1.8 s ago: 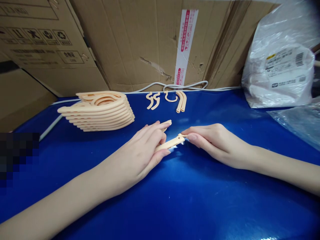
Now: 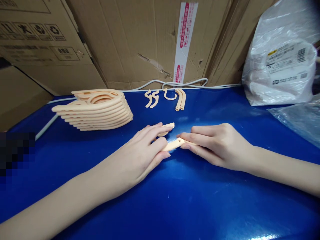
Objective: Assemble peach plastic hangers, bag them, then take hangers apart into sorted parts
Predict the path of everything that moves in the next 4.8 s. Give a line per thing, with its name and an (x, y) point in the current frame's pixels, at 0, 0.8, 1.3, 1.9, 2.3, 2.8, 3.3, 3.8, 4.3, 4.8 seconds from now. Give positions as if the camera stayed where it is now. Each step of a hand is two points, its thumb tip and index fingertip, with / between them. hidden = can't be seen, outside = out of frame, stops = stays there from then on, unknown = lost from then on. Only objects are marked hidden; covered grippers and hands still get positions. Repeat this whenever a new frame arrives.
peach folding hanger: (162, 143) (164, 144) (165, 144) (165, 145) (166, 146) (168, 147) (167, 148) (154, 151) (152, 149) (152, 147)
peach S-shaped hanger end piece: (190, 143) (194, 146) (195, 148) (196, 150) (197, 151) (199, 152) (199, 153) (199, 158) (177, 143) (175, 149)
right hand: (186, 145)/(180, 143) (185, 147)/(180, 142) (186, 149)/(182, 143) (185, 149)/(199, 153) (186, 150)/(198, 153) (186, 151)/(199, 152) (187, 153)/(200, 154) (194, 164)/(191, 164) (191, 158)/(181, 160) (195, 156)/(184, 163)

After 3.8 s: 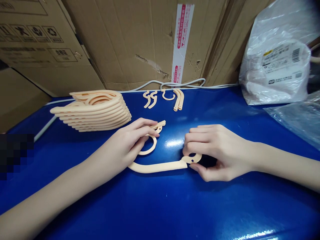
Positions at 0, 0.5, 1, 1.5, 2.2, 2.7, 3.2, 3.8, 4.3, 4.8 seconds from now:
peach folding hanger: (153, 151) (150, 149) (151, 147) (154, 149) (158, 150) (161, 153) (162, 154) (160, 153) (167, 143) (169, 139)
peach S-shaped hanger end piece: (196, 157) (175, 142) (173, 149) (168, 163) (169, 160) (171, 157) (171, 157) (170, 154) (173, 136) (172, 129)
left hand: (148, 135)/(159, 139) (146, 130)/(151, 132) (146, 129)/(151, 128) (146, 130)/(152, 126) (151, 136)/(158, 135) (155, 143)/(165, 141) (156, 147)/(167, 146) (146, 138)/(164, 133) (150, 141)/(164, 128) (151, 142)/(164, 125)
right hand: (191, 163)/(189, 163) (189, 157)/(179, 159) (192, 155)/(182, 162) (191, 179)/(180, 174) (191, 158)/(176, 166) (189, 148)/(175, 156) (187, 147)/(175, 154) (188, 151)/(181, 152) (179, 157)/(169, 130) (179, 160)/(170, 128)

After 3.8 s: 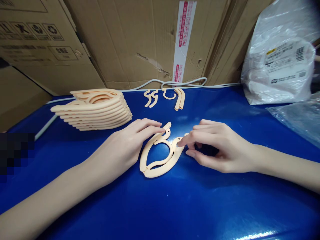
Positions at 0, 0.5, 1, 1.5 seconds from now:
peach folding hanger: (161, 152) (167, 142) (169, 138) (167, 146)
peach S-shaped hanger end piece: (170, 153) (174, 135) (172, 128) (162, 134)
left hand: (147, 137)/(165, 132) (151, 140)/(165, 127) (152, 141)/(165, 124) (163, 160)/(164, 127)
right hand: (189, 151)/(182, 152) (179, 156)/(169, 129) (180, 159)/(171, 127) (184, 155)/(172, 126)

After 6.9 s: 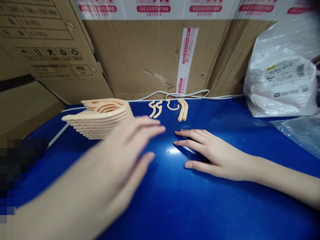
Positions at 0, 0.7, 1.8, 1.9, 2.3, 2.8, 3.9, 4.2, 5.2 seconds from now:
long curved peach hanger arm: (182, 109) (182, 109) (184, 108) (186, 110) (192, 124) (177, 158) (179, 167) stops
long curved peach hanger arm: (186, 109) (186, 109) (188, 107) (189, 108) (195, 121) (177, 153) (178, 161) stops
peach plastic hanger hook: (171, 107) (171, 107) (171, 107) (171, 107) (171, 107) (171, 107) (171, 107) (171, 107) (178, 126)
right hand: (185, 166)/(174, 145) (184, 168)/(174, 145) (181, 111)/(187, 105) (186, 113)/(190, 108) (195, 131)/(198, 128) (187, 165)/(186, 158) (188, 171)/(185, 160) (186, 125)/(184, 123) (187, 135)/(182, 133)

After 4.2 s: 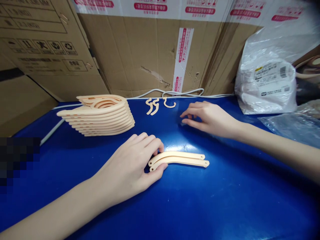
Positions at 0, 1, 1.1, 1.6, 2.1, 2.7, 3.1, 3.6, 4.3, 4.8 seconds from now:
peach plastic hanger hook: (169, 105) (175, 122) (177, 126) (184, 138) stops
peach S-shaped hanger end piece: (155, 107) (155, 107) (155, 107) (155, 107) (155, 107) (155, 107) (155, 106) (152, 106) (164, 125) (161, 127)
peach S-shaped hanger end piece: (150, 106) (150, 106) (150, 106) (150, 106) (150, 106) (150, 106) (150, 106) (149, 106) (160, 126) (160, 129)
left hand: (164, 161)/(159, 160) (164, 161)/(159, 160) (163, 162)/(158, 160) (162, 160)/(157, 158) (164, 161)/(158, 158) (168, 152)/(158, 146) (160, 141)/(156, 139) (160, 141)/(155, 141) (159, 144)/(163, 138) (161, 147)/(160, 139)
right hand: (183, 121)/(180, 119) (184, 130)/(179, 129) (187, 134)/(181, 133) (190, 143)/(192, 146) (190, 143)/(192, 145) (162, 102)/(157, 98) (156, 100)/(154, 100) (152, 101)/(145, 98) (167, 123)/(167, 121) (179, 135)/(170, 129)

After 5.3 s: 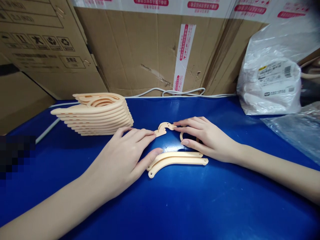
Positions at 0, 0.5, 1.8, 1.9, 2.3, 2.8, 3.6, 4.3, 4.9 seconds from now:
long curved peach hanger arm: (177, 161) (177, 161) (177, 161) (177, 161) (178, 161) (185, 170) (141, 150) (155, 141) (152, 150)
peach plastic hanger hook: (185, 140) (185, 140) (185, 140) (185, 140) (187, 139) (189, 131) (187, 125) (187, 129) (185, 129)
left hand: (161, 150)/(159, 137) (162, 151)/(160, 133) (165, 171)/(162, 166) (163, 168)/(161, 168) (161, 164)/(160, 167) (163, 166)/(161, 171) (145, 120)/(149, 126) (154, 145)/(154, 141) (160, 152)/(160, 147)
right hand: (181, 141)/(169, 132) (181, 141)/(170, 132) (189, 129)/(182, 128) (189, 129)/(182, 128) (189, 128)/(182, 127) (185, 130)/(184, 134) (182, 135)/(185, 132) (184, 139)/(187, 131) (182, 135)/(178, 121)

